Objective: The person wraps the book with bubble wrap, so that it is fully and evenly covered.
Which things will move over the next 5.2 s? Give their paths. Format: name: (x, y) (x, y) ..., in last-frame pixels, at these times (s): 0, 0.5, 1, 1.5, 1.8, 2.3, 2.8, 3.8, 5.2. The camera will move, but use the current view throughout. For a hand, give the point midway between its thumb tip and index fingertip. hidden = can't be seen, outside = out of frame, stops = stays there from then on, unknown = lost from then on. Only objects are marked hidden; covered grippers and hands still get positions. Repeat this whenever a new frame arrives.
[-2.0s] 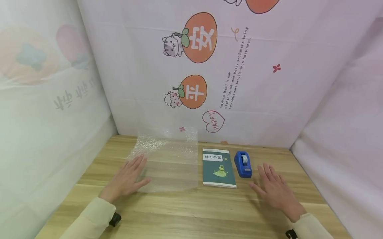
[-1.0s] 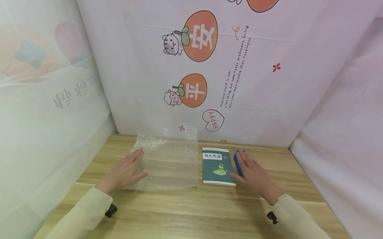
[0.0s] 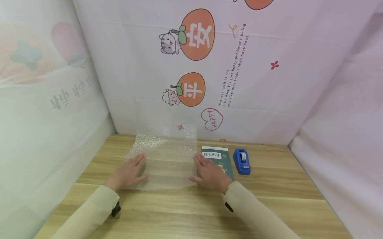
clear bubble wrap sheet: (164, 160) (164, 161) (163, 163) (163, 163) (163, 164) (163, 165) (164, 167) stops
left hand: (150, 167) (149, 169) (149, 172) (151, 174) (154, 175) (156, 176) (152, 173) (155, 177) (161, 172)
right hand: (195, 167) (191, 176) (191, 178) (188, 177) (185, 177) (183, 179) (186, 181) (191, 183) (187, 180)

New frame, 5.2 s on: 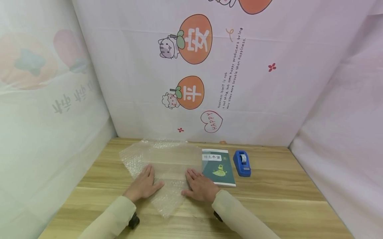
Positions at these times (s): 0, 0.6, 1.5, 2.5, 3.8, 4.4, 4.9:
left hand: (161, 175) (163, 171) (197, 171) (209, 175) (208, 171) (209, 173) (210, 177)
right hand: (187, 183) (191, 177) (234, 172) (234, 177) stops

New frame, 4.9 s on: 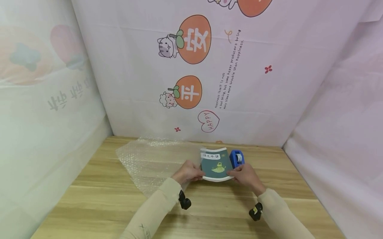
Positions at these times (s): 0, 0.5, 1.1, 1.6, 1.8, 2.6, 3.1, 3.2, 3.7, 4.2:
green paperback book: (216, 164) (219, 160) (219, 153) (205, 150) (197, 150) (172, 153) (166, 157) (165, 158) (164, 161) (164, 161)
left hand: (208, 176) (211, 173) (210, 166) (195, 163) (187, 163) (161, 168) (155, 172) (154, 173) (152, 176) (151, 176)
right hand: (233, 176) (236, 173) (236, 165) (221, 161) (213, 161) (187, 165) (181, 170) (181, 172) (181, 174) (181, 175)

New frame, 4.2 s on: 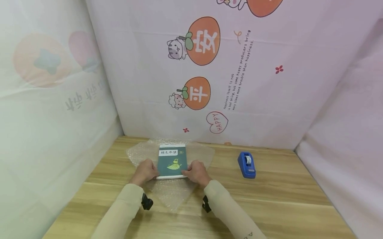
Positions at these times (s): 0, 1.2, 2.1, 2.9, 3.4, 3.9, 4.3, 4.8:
clear bubble wrap sheet: (171, 171) (173, 172) (185, 176) (196, 176) (200, 176) stops
green paperback book: (172, 161) (172, 162) (185, 165) (195, 167) (199, 167) stops
left hand: (159, 175) (165, 178) (176, 184) (187, 185) (191, 184) stops
right hand: (189, 175) (196, 177) (209, 185) (220, 187) (223, 187) (227, 186) (239, 177) (255, 173)

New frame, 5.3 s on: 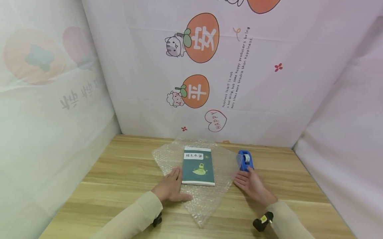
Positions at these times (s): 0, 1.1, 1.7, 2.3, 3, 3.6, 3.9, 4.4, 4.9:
right hand: (247, 170) (232, 160) (226, 154) (214, 156) (206, 167) (201, 180) unknown

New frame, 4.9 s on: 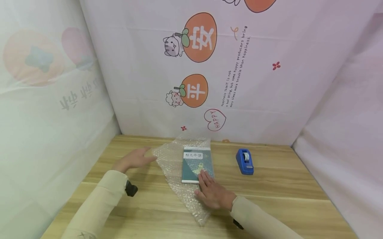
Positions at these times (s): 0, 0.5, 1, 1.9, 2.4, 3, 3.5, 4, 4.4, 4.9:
left hand: (158, 152) (153, 156) (161, 156) (168, 150) (172, 145) (181, 142) (187, 143) (193, 145) (196, 148) (201, 150)

